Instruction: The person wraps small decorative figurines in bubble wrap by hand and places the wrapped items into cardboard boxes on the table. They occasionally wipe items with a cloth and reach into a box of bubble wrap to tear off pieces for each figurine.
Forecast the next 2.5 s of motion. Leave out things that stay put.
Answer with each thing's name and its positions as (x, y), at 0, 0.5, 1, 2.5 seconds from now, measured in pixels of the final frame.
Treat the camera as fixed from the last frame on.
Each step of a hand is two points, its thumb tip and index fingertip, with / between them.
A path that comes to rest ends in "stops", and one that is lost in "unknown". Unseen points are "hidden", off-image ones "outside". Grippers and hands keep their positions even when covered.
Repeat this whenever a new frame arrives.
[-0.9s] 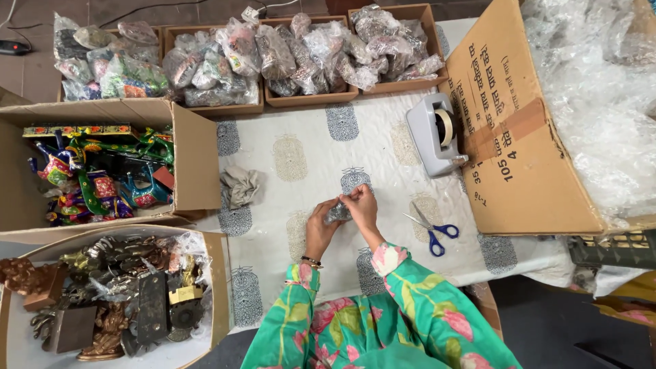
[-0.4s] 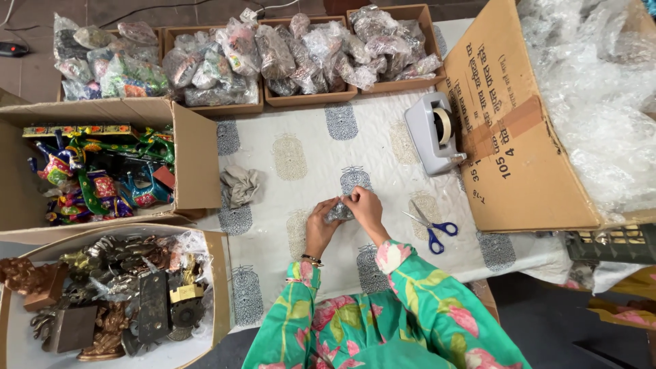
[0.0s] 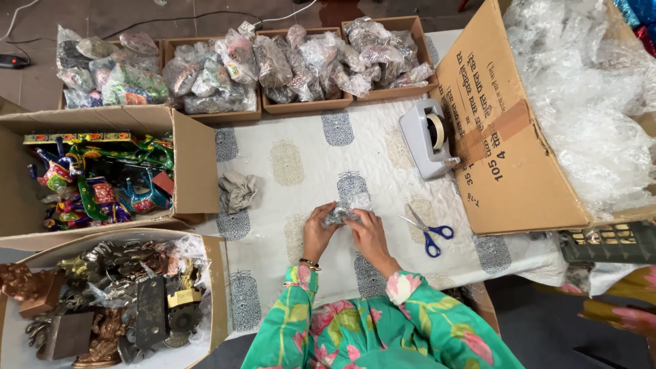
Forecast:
small bubble-wrapped figurine: (340, 215) (334, 219) (341, 215) (331, 234)
left hand: (341, 224)/(335, 201) (341, 227)/(334, 204) (295, 262)/(291, 249) (320, 229)/(314, 217)
right hand: (354, 229)/(345, 219) (343, 234)/(339, 202) (343, 227)/(337, 203) (342, 231)/(340, 223)

